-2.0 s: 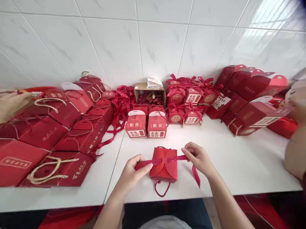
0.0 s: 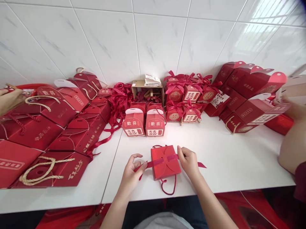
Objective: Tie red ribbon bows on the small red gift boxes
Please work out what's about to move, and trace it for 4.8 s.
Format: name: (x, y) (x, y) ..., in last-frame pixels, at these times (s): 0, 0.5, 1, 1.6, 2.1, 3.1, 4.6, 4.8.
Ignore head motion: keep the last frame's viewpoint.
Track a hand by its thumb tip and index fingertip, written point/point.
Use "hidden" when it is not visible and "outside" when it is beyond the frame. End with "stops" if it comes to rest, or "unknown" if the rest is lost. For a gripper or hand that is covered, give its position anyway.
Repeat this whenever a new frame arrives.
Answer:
red satin ribbon: (166, 159) (166, 158) (167, 158) (169, 157) (166, 156) (175, 158) (184, 146) (182, 141)
left hand: (147, 160)/(142, 158) (145, 156)/(139, 153) (144, 157)/(142, 154) (140, 161)/(143, 153) (117, 152)/(119, 151) (160, 121)/(166, 116) (181, 138)/(179, 120) (174, 131)/(177, 123)
right hand: (179, 147)/(186, 159) (179, 149)/(185, 160) (181, 148)/(184, 161) (188, 158)/(186, 161) (209, 149)/(205, 149) (196, 122)/(197, 122) (194, 141)/(181, 143) (198, 142)/(181, 140)

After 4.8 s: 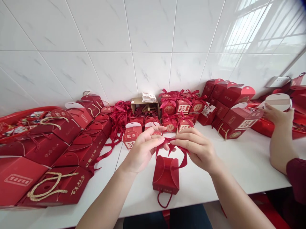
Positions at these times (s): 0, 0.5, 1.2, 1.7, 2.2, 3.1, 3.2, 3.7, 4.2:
red satin ribbon: (171, 145) (167, 161) (167, 167) (167, 166) (177, 163) (166, 164) (165, 164) (160, 163) (166, 158)
left hand: (165, 137)/(167, 131) (126, 153)/(123, 149) (160, 166)/(155, 165) (155, 163)/(146, 173) (169, 161)/(172, 155) (154, 162)/(151, 159) (155, 160)/(153, 165) (147, 163)/(145, 165) (168, 153)/(171, 157)
right hand: (183, 144)/(169, 144) (218, 164)/(213, 162) (176, 167)/(177, 160) (182, 164)/(188, 174) (185, 165)/(185, 174) (171, 161)/(169, 166) (170, 161)/(169, 167) (167, 161)/(164, 161) (165, 164)/(165, 171)

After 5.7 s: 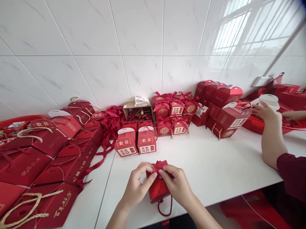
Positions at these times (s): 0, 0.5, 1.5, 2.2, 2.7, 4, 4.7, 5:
small red gift box: (159, 186) (159, 186) (160, 182) (163, 178) (163, 185) stops
red satin ribbon: (160, 167) (159, 168) (158, 167) (163, 167) (164, 180) (159, 182) (160, 184) (162, 183)
left hand: (155, 173)/(155, 177) (158, 176)/(156, 176) (157, 172)/(157, 169) (160, 173)/(162, 171) (159, 176)/(162, 177) (152, 172)/(157, 173) (160, 184)/(157, 184) (160, 177)/(153, 183)
right hand: (160, 169)/(162, 181) (161, 170)/(165, 166) (163, 172)/(160, 174) (166, 171)/(161, 174) (174, 172)/(170, 165) (171, 183)/(156, 184) (168, 190)/(157, 193) (168, 190)/(157, 194)

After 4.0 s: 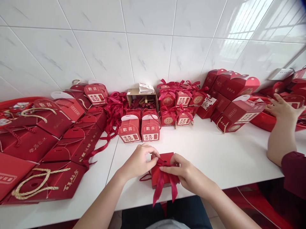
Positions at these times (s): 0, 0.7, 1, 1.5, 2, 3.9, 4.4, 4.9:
small red gift box: (165, 170) (165, 172) (165, 171) (164, 173) (167, 171) (198, 118) (194, 116) (197, 118)
red satin ribbon: (163, 168) (164, 170) (166, 169) (167, 169) (164, 169) (198, 111) (194, 110) (198, 111)
left hand: (155, 158)/(160, 160) (162, 169)/(160, 169) (163, 164)/(156, 168) (166, 163)/(154, 167) (168, 168)/(159, 171) unknown
right hand: (173, 170)/(159, 169) (170, 175)/(159, 177) (170, 176)/(159, 178) (174, 165)/(173, 165) (180, 159)/(184, 163) (195, 120)/(203, 113) (189, 118)/(201, 108) (186, 131)/(197, 121)

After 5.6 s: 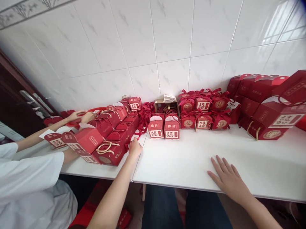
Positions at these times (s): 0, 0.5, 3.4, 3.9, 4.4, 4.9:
small red gift box: (172, 128) (172, 128) (172, 128) (170, 127) (188, 150) (185, 159)
red satin ribbon: (134, 140) (134, 166) (223, 177) (226, 170) (213, 171) (211, 168)
left hand: (141, 139)/(138, 136) (155, 168)/(155, 170) (154, 149)/(155, 142) (169, 123)/(169, 125) (190, 148)/(186, 149) (177, 139)/(178, 137)
right hand: (209, 173)/(208, 162) (183, 185)/(174, 190) (229, 155)/(225, 157) (225, 154)/(224, 158) (213, 152)/(215, 160) (212, 149)/(203, 152)

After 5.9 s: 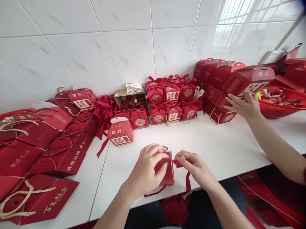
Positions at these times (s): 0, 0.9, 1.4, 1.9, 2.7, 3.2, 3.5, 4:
small red gift box: (164, 170) (165, 170) (164, 170) (164, 171) (163, 171) (156, 175) (159, 171) (156, 176)
red satin ribbon: (187, 180) (186, 180) (184, 181) (183, 180) (181, 173) (171, 172) (172, 175) (173, 180)
left hand: (164, 163)/(170, 160) (166, 162)/(171, 160) (167, 161)/(172, 162) (165, 158)/(169, 160) (163, 156)/(165, 162) (145, 153)/(147, 152) (147, 174)/(145, 169) (139, 171)/(138, 170)
right hand: (177, 157)/(184, 168) (176, 155)/(181, 168) (174, 158)/(179, 169) (175, 156)/(178, 168) (177, 153)/(176, 158) (165, 150)/(165, 155) unknown

